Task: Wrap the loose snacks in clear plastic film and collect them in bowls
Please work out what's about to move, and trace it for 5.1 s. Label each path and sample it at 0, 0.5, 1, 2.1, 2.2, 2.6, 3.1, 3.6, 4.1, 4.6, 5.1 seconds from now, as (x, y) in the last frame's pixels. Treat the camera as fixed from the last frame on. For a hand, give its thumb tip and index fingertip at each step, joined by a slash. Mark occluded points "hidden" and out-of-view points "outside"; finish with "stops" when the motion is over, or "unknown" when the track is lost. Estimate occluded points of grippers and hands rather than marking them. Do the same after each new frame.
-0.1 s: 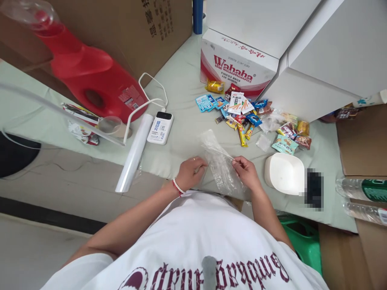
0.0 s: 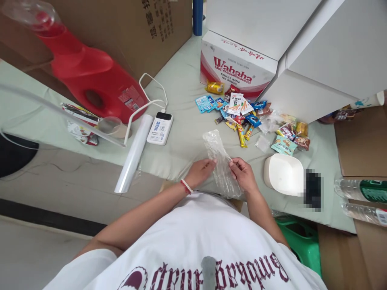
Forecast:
clear plastic film sheet: (222, 165) (222, 165) (224, 155) (210, 164) (210, 164) (210, 164) (210, 164) (210, 164) (210, 164) (201, 166) (204, 155)
white snack packets: (238, 105) (238, 105) (238, 105) (239, 177) (244, 184) (253, 175) (220, 163) (203, 161) (205, 159) (209, 159) (209, 159)
left hand: (215, 162)/(214, 169) (196, 146)/(192, 151) (207, 161)/(212, 156) (207, 176)/(209, 157) (201, 167)/(204, 153) (188, 154)/(189, 147) (190, 162)/(192, 149) (187, 161)/(191, 149) (188, 160)/(191, 148) (182, 186)/(189, 180) (181, 150)/(181, 152)
right hand: (230, 162)/(230, 165) (249, 162)/(250, 165) (257, 138)/(254, 138) (240, 182)/(235, 177) (246, 190)/(241, 184) (252, 182)/(248, 178) (225, 168)/(222, 160) (208, 161)/(204, 159) (206, 167)/(201, 153) (224, 191)/(220, 180) (231, 155)/(229, 156)

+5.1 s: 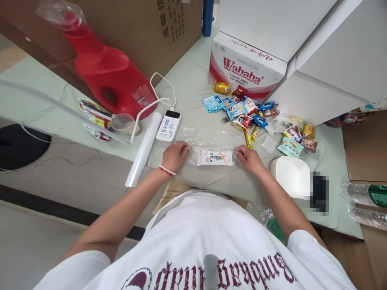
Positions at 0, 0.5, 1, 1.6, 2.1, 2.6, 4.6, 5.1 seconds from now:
clear plastic film sheet: (213, 153) (205, 148) (207, 151) (215, 157) (212, 158) (220, 154) (306, 170) (282, 176)
white snack packets: (215, 158) (218, 159) (215, 155) (216, 157) (215, 158) (219, 155) (306, 170) (282, 176)
left hand: (188, 148)/(188, 150) (204, 166)/(214, 159) (207, 164)/(214, 159) (203, 150)/(205, 146) (192, 160)/(187, 155) (213, 156)/(215, 158) (201, 155)/(196, 155) (201, 161)/(195, 157)
right hand: (237, 155)/(235, 156) (216, 139)/(214, 128) (220, 161)/(212, 158) (218, 165)/(207, 164) (215, 168)/(209, 163) (222, 164)/(216, 160) (306, 165)/(301, 168) (293, 155)/(289, 152)

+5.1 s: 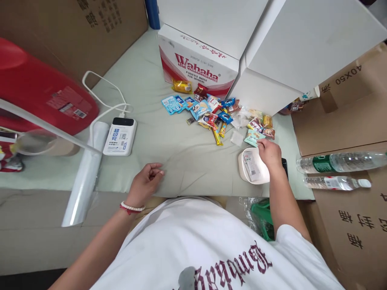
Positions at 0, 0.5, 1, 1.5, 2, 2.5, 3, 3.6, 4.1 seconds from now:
clear plastic film sheet: (237, 138) (228, 142) (197, 158) (199, 161) (206, 158) (201, 158) (195, 160) (196, 152) (213, 149)
left hand: (167, 170)/(162, 167) (167, 174)/(167, 175) (186, 164)/(182, 168) (191, 167)/(192, 164) (197, 168)/(199, 168) (197, 169)/(197, 166) (188, 161)/(186, 166) (171, 153)/(170, 158) (197, 156)/(195, 159)
right hand: (257, 145)/(254, 143) (228, 143)/(223, 144) (207, 162)/(207, 162) (206, 162)/(207, 161) (209, 162)/(210, 159) (198, 164)/(199, 162) (202, 160)/(206, 163) (219, 160)/(221, 160) (227, 151)/(228, 151)

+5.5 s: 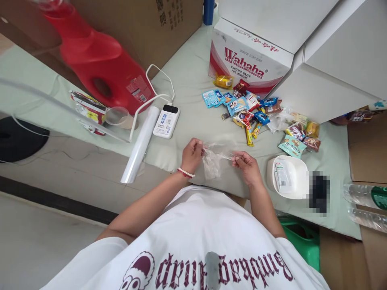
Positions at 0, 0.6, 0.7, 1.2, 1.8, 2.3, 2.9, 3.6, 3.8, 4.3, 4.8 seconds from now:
clear plastic film sheet: (216, 159) (218, 139) (220, 140) (226, 142) (217, 157) (218, 165) (235, 156) (227, 165) (228, 161) (227, 160) (220, 163)
left hand: (202, 141)/(202, 147) (201, 139)/(196, 137) (198, 141)/(195, 140) (210, 134)/(211, 133) (196, 164)/(199, 161) (201, 172)/(204, 153) (223, 153)/(227, 151) (211, 142)/(207, 138) (212, 134)/(213, 136) (215, 159)/(217, 147) (211, 164)/(214, 149)
right hand: (234, 157)/(233, 154) (241, 155)/(240, 152) (244, 155)/(242, 153) (246, 154)/(244, 152) (247, 148)/(246, 146) (242, 167)/(237, 164) (258, 153)/(262, 143) (249, 170)/(252, 166) (253, 170)/(256, 166) (248, 174)/(248, 171) (246, 138)/(249, 136)

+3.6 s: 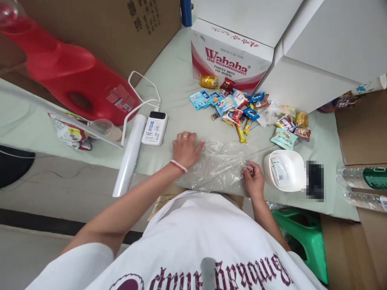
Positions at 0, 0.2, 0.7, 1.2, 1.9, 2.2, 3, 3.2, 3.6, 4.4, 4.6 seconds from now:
yellow snack sticks: (243, 131) (243, 131) (243, 131) (242, 128) (254, 126) (249, 111) (227, 148) (217, 157) (213, 158) (210, 162) (210, 161)
left hand: (203, 144)/(198, 140) (204, 136)/(205, 138) (209, 161)/(210, 148) (206, 166)/(207, 151) (206, 166)/(208, 151) (206, 166)/(207, 151) (207, 167)/(206, 149) (200, 169)/(201, 152) (198, 169)/(198, 151) stops
right hand: (244, 167)/(247, 163) (248, 167)/(250, 163) (244, 172)/(243, 168) (238, 136)/(241, 134) (248, 129)/(255, 131) (245, 115)/(252, 116) (233, 159)/(228, 143) (222, 164)/(217, 153) (214, 165)/(212, 152) (215, 167)/(209, 152) (215, 169)/(212, 149)

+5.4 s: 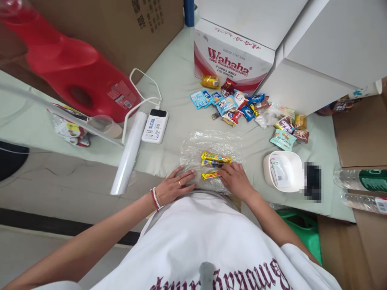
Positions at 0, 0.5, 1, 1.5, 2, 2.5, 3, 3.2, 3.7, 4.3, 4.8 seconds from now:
clear plastic film sheet: (213, 161) (211, 160) (213, 155) (213, 149) (213, 148) (211, 149) (211, 153) (208, 155) (205, 158) (216, 158) (207, 151)
yellow snack sticks: (215, 164) (214, 163) (214, 163) (215, 158) (205, 157) (208, 156) (216, 159) (208, 157) (205, 158) (218, 158) (209, 150)
left hand: (185, 186)/(198, 186) (186, 184)/(193, 183) (188, 167)/(190, 168) (193, 150)/(191, 153) (186, 150)/(186, 145) (205, 157)/(207, 152) (206, 158)/(206, 154) (198, 158)/(200, 155) (195, 158)/(194, 158) (211, 162)/(213, 161) (212, 164)/(215, 158)
right hand: (221, 177)/(217, 172) (224, 190)/(221, 173) (236, 175)/(231, 176) (235, 153)/(234, 149) (209, 159)/(203, 155) (211, 153)/(206, 153) (215, 145)/(210, 145) (216, 164)/(204, 162) (214, 164)/(202, 162) (229, 162)/(232, 158) (217, 155)/(212, 155)

